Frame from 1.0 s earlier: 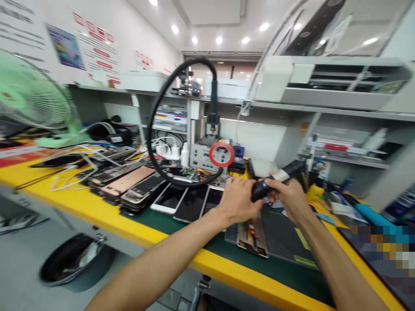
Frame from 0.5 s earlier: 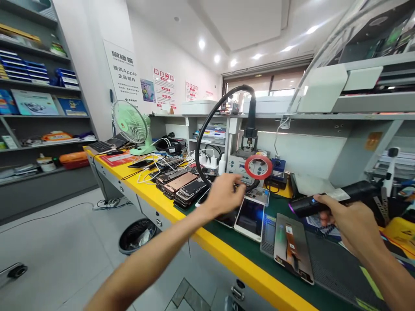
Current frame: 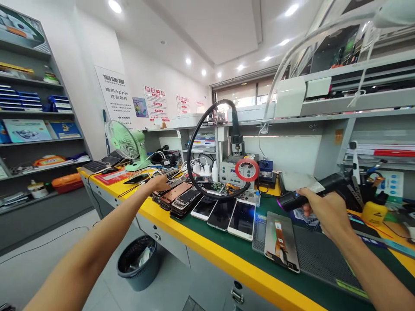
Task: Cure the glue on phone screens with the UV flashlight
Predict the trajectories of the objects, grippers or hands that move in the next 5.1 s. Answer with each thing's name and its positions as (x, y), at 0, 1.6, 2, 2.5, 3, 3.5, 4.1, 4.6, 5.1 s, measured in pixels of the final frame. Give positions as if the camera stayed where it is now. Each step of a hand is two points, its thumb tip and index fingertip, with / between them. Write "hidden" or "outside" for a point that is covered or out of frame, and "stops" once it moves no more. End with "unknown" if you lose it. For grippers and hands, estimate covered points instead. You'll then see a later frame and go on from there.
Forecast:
black UV flashlight: (313, 191) (313, 192) (314, 193) (325, 194) (344, 192) (328, 207) (326, 179) (318, 168) (310, 157)
black phone screen with silver back: hidden hidden (143, 184) (214, 213) (271, 198) (276, 203) (275, 206) stops
left hand: (172, 185)/(170, 181) (175, 176)/(172, 174) (160, 177)/(150, 182) (208, 203)/(223, 210) (266, 184)/(282, 194) (269, 184)/(292, 197) (266, 185)/(293, 211) stops
right hand: (296, 190)/(303, 198) (298, 190)/(307, 196) (299, 189)/(309, 195) (316, 183)/(321, 183) (337, 181)/(341, 183) (302, 195)/(312, 195) (312, 164)/(311, 172) unknown

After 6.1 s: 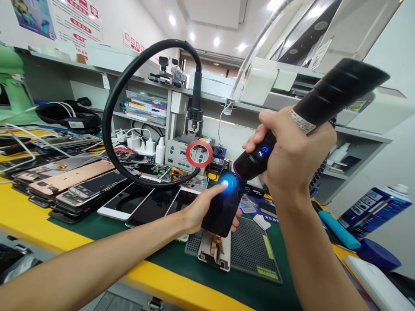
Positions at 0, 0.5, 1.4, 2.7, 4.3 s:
black UV flashlight: (300, 121) (311, 121) (305, 124) (261, 133) (267, 142)
black phone screen with silver back: (222, 203) (224, 204) (224, 206) (216, 199) (216, 197)
left hand: (224, 182)/(242, 206) (227, 187)/(239, 209) (225, 191)/(239, 210) (210, 171)/(232, 187) (210, 170)/(232, 188)
right hand: (262, 112)/(270, 133) (275, 112)/(280, 134) (266, 113)/(271, 131) (231, 127)/(243, 145) (251, 121)/(251, 144)

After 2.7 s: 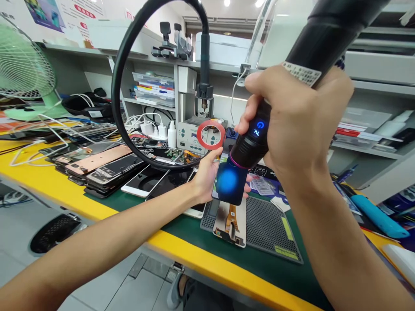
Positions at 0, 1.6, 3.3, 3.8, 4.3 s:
black UV flashlight: (295, 79) (305, 87) hidden (360, 42) (316, 186)
black phone screen with silver back: (230, 179) (230, 177) (231, 172) (230, 170) (228, 175)
left hand: (223, 150)/(248, 166) (223, 149)/(248, 168) (224, 149)/(249, 169) (228, 149)/(244, 164) (237, 151)/(230, 160)
right hand: (249, 80)/(265, 102) (279, 61)/(280, 93) unknown

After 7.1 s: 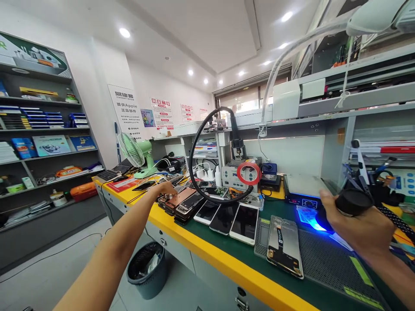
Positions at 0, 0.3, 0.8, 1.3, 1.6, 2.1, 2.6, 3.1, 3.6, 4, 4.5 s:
black UV flashlight: (340, 208) (340, 208) (340, 208) (341, 208) (347, 206) (359, 204) (357, 205) (335, 200) (330, 201) (333, 201) (291, 249)
black phone screen with white sticker: hidden hidden (167, 191) (184, 204) (203, 219) (278, 202) (286, 206) (284, 209) (284, 210) (283, 209) (272, 200)
right hand: (321, 195)/(343, 213) (320, 197)/(342, 215) (320, 197)/(342, 215) (321, 195)/(338, 210) (328, 190)/(330, 202) (358, 181)/(343, 197) (362, 181)/(339, 200) (338, 177)/(319, 198) (329, 180)/(312, 198) (332, 182)/(315, 197) (267, 240)/(273, 225)

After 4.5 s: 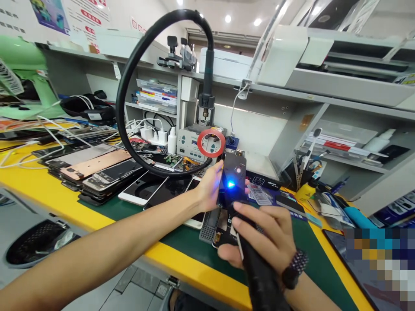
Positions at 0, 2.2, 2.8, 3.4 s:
black UV flashlight: (256, 259) (332, 211) (337, 210) (299, 202)
black phone screen with white sticker: (233, 179) (238, 191) stops
left hand: (225, 161)/(246, 173) (237, 166)/(257, 187) (232, 167)/(257, 187) (234, 169)/(254, 182)
right hand: (224, 241)/(237, 220) (349, 195)/(320, 192) (354, 189)/(325, 191) (311, 182)/(283, 189)

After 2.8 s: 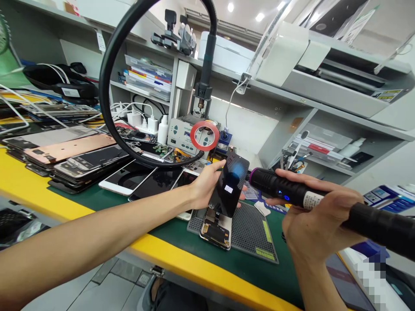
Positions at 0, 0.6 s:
black UV flashlight: (321, 204) (288, 197)
right hand: (338, 186)/(311, 187) (302, 178)/(274, 184)

